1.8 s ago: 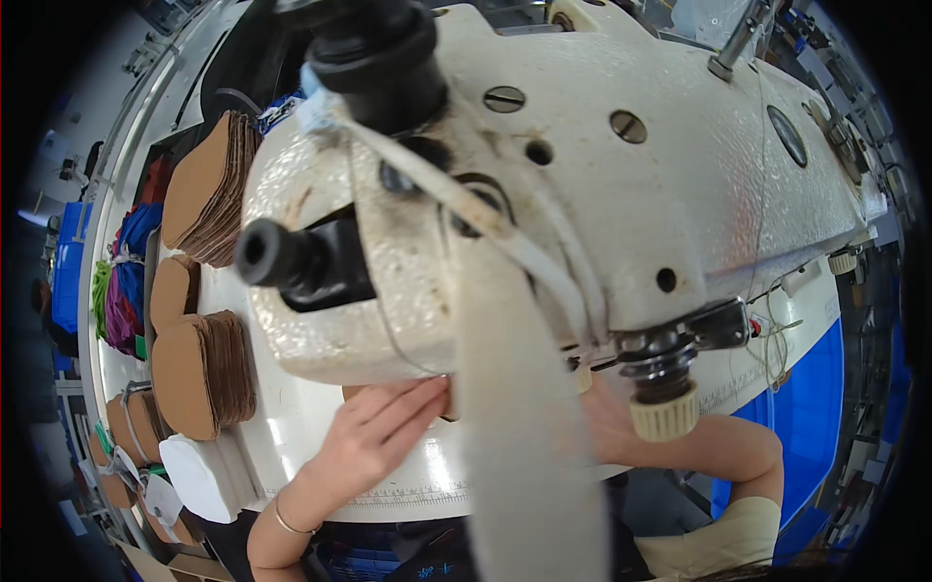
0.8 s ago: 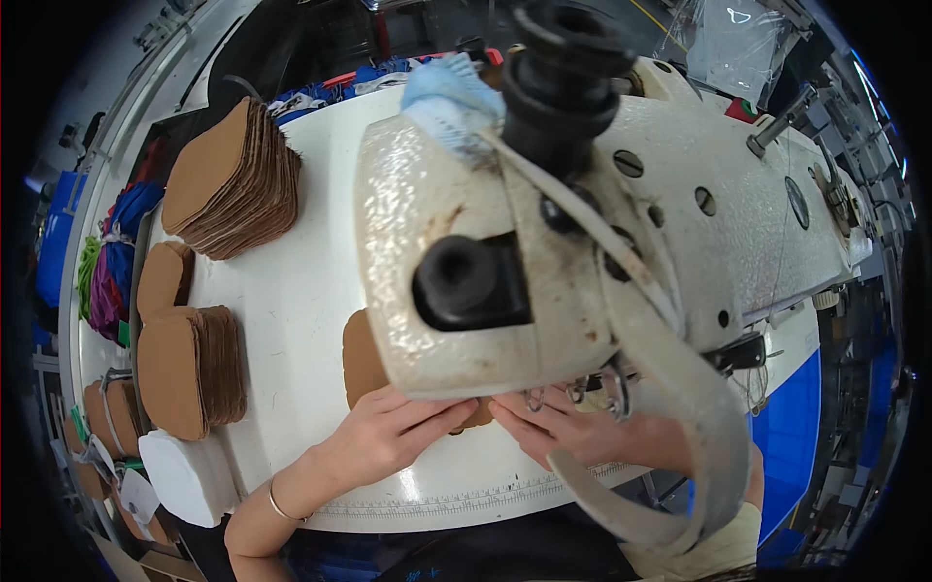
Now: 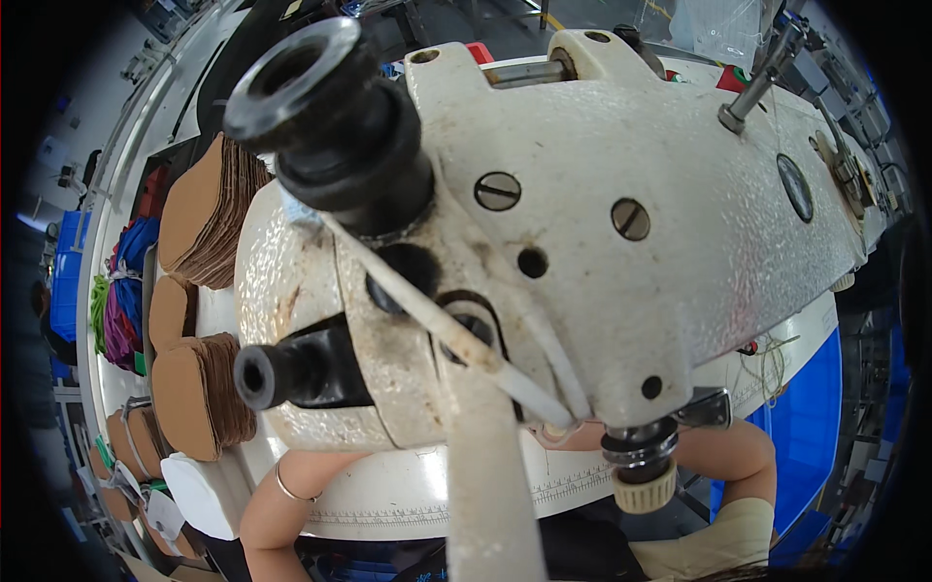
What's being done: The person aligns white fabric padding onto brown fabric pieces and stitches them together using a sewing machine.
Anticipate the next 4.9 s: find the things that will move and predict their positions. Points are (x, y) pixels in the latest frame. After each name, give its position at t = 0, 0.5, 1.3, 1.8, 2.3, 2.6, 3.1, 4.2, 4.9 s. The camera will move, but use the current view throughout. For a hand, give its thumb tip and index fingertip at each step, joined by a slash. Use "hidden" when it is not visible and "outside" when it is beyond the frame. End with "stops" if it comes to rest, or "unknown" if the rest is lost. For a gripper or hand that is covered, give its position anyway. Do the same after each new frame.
left hand: (432, 405)/(452, 376) (435, 379)/(450, 348) (458, 436)/(471, 406) (424, 402)/(442, 382) (433, 413)/(460, 388) (435, 413)/(465, 386) (433, 411)/(464, 383) (427, 416)/(454, 391) (445, 387)/(467, 358)
right hand: (520, 408)/(514, 403) (526, 397)/(515, 390) (530, 429)/(524, 422) (522, 400)/(509, 392) (525, 403)/(519, 401) (526, 403)/(525, 401) (525, 401)/(526, 402) (526, 420)/(522, 410) (523, 398)/(521, 389)

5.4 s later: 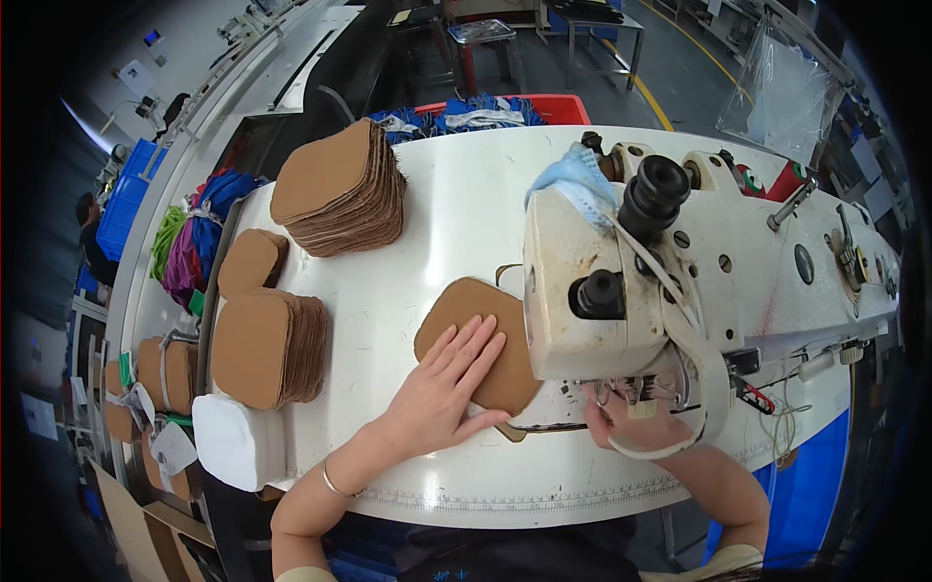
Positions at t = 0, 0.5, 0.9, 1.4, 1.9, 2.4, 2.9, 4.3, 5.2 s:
brown padded fabric piece: (478, 346) (422, 443) (328, 161) (331, 162) (321, 171) stops
brown fabric piece: hidden (725, 351) (725, 351) (716, 348) (708, 345) (498, 423) (509, 420) (519, 406) (519, 406)
white fabric padding piece: (226, 441) (226, 441) (226, 441) (226, 441) (226, 441) (226, 441) (233, 437) (483, 514) (468, 439)
left hand: (506, 422)/(497, 343) (372, 473)/(380, 433) (308, 195)/(329, 158) (334, 205)/(328, 150) (407, 469)/(416, 415) (466, 465)/(480, 417) (247, 459)/(239, 448) (439, 511)/(448, 448) (412, 425)/(417, 413)
right hand: (616, 390)/(607, 384) (589, 395)/(577, 377) (582, 407)/(573, 386) (695, 355)/(700, 332) (713, 332)/(713, 315) (540, 485)/(538, 446) (534, 499)/(516, 471) (492, 510)/(479, 493) (541, 486)/(530, 464)

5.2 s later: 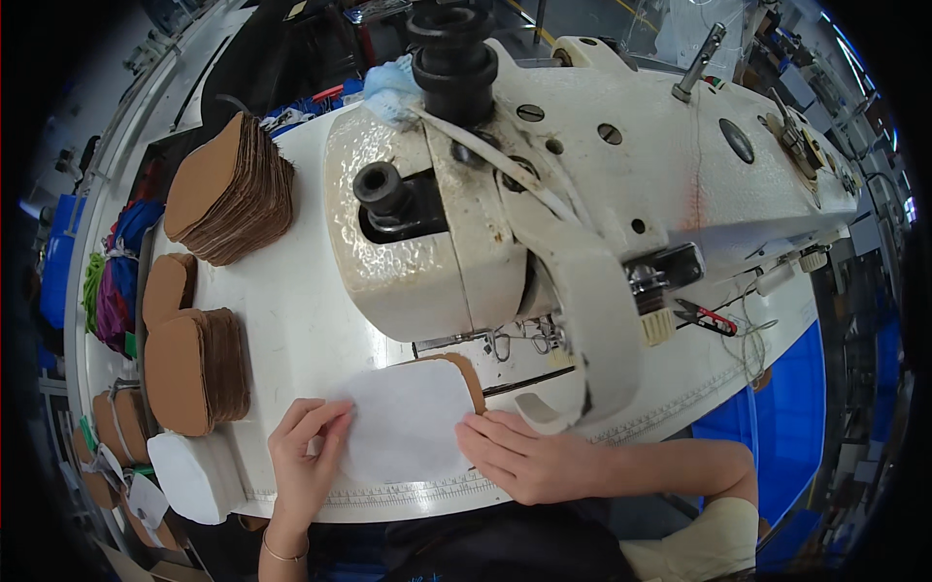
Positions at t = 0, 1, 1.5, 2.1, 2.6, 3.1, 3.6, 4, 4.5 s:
left hand: (344, 419)/(345, 405) (346, 432)/(342, 412) (345, 430)/(342, 410) (354, 432)/(353, 412) (354, 435)/(353, 415) (420, 450)/(391, 382) (205, 427)/(192, 416) (210, 421)/(195, 409) (204, 420)/(197, 408)
right hand: (493, 458)/(474, 437) (509, 474)/(490, 450) (508, 468)/(493, 456) (509, 462)/(497, 454) (509, 471)/(499, 454) (435, 466)/(419, 386) (442, 461)/(426, 377) stops

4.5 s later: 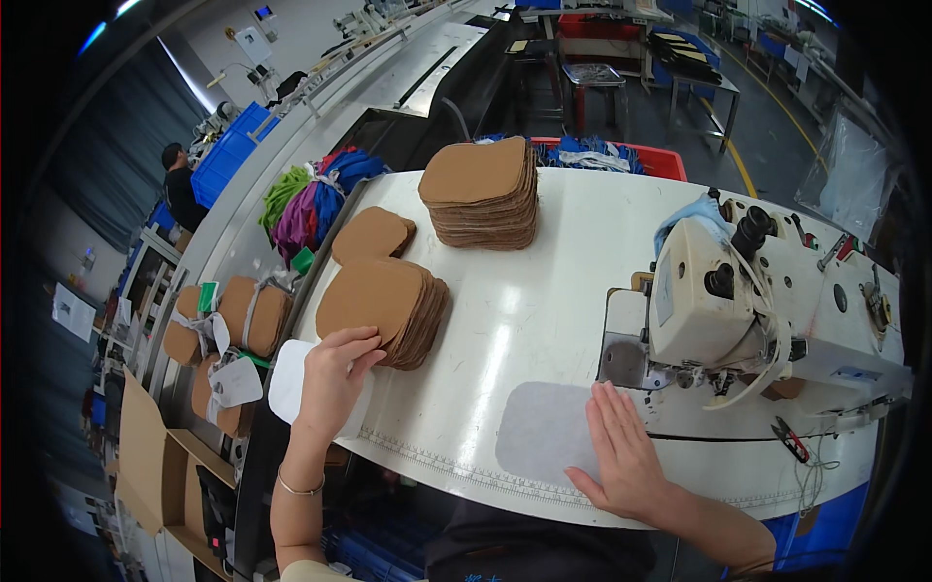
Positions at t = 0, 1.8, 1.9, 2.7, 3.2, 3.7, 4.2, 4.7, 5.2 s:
brown fabric piece: (368, 303) (571, 436) (571, 436) (564, 431) (579, 429) (592, 427) (623, 424) hidden hidden
left hand: (372, 353)/(373, 340) (591, 411)/(593, 395) (591, 411)/(593, 395) (583, 434)/(600, 418) (603, 400)/(623, 385) (595, 418)/(626, 386) (576, 443)/(602, 429) (575, 436)/(604, 418) (578, 444)/(599, 434)
right hand: (567, 473)/(594, 405) (602, 494)/(614, 488) (602, 494)/(615, 489) (605, 496)/(608, 478) (611, 467)/(598, 426) (623, 445)/(620, 428) (632, 471)/(624, 440) (630, 476)/(626, 437) (623, 479)/(616, 444)

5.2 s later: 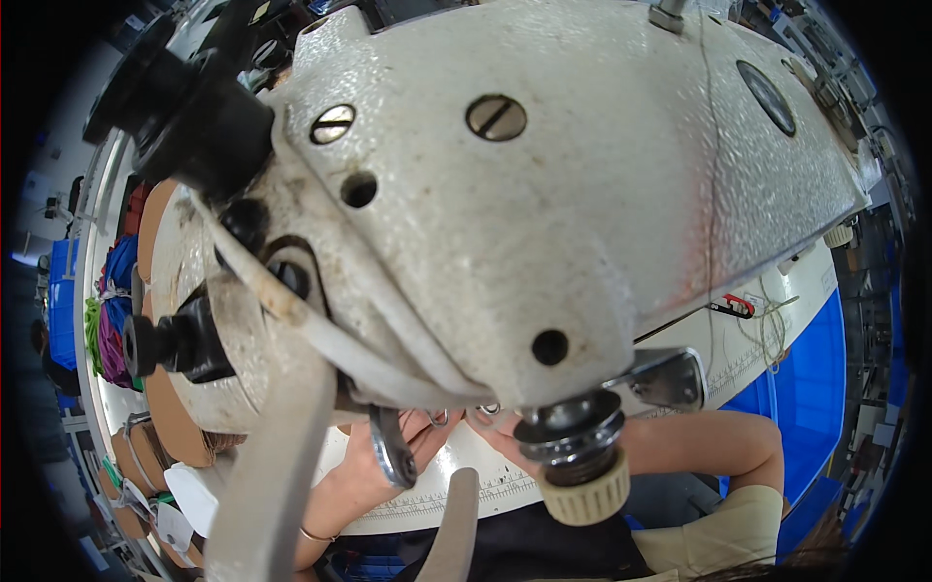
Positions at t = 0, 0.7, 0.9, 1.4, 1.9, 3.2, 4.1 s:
brown fabric piece: hidden (423, 401) (398, 367) (398, 366) hidden hidden hidden
left hand: (434, 429)/(445, 413) (376, 438)/(379, 416) (345, 439)/(347, 423) (344, 440)/(347, 422) (417, 442)/(450, 420) (434, 398)/(448, 362) (420, 398)/(437, 371)
right hand: (514, 434)/(477, 407) (516, 430)/(481, 402) (527, 415)/(477, 397) (527, 415)/(490, 395) (515, 426)/(491, 412) (507, 367)/(491, 355) (507, 376)/(493, 362)

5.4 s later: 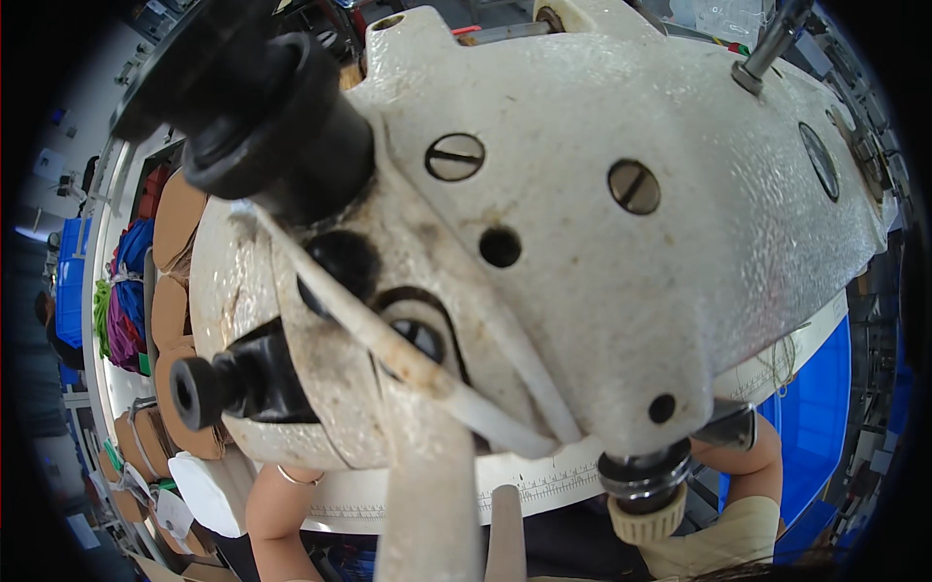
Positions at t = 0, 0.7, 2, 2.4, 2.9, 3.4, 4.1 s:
brown fabric piece: hidden hidden hidden (395, 373) (185, 399) (177, 204) (154, 213)
left hand: (447, 404)/(462, 373) (445, 436)/(462, 399) (433, 406)/(444, 376) (476, 454)/(426, 347) (183, 387)/(187, 372) (201, 233)/(196, 188) (342, 481)/(334, 424)
right hand: (522, 381)/(503, 364) (524, 402)/(528, 396) (536, 381)/(535, 375) (551, 368)/(545, 357) (539, 357)/(515, 345) (531, 369)/(506, 349) (657, 239)/(648, 205)

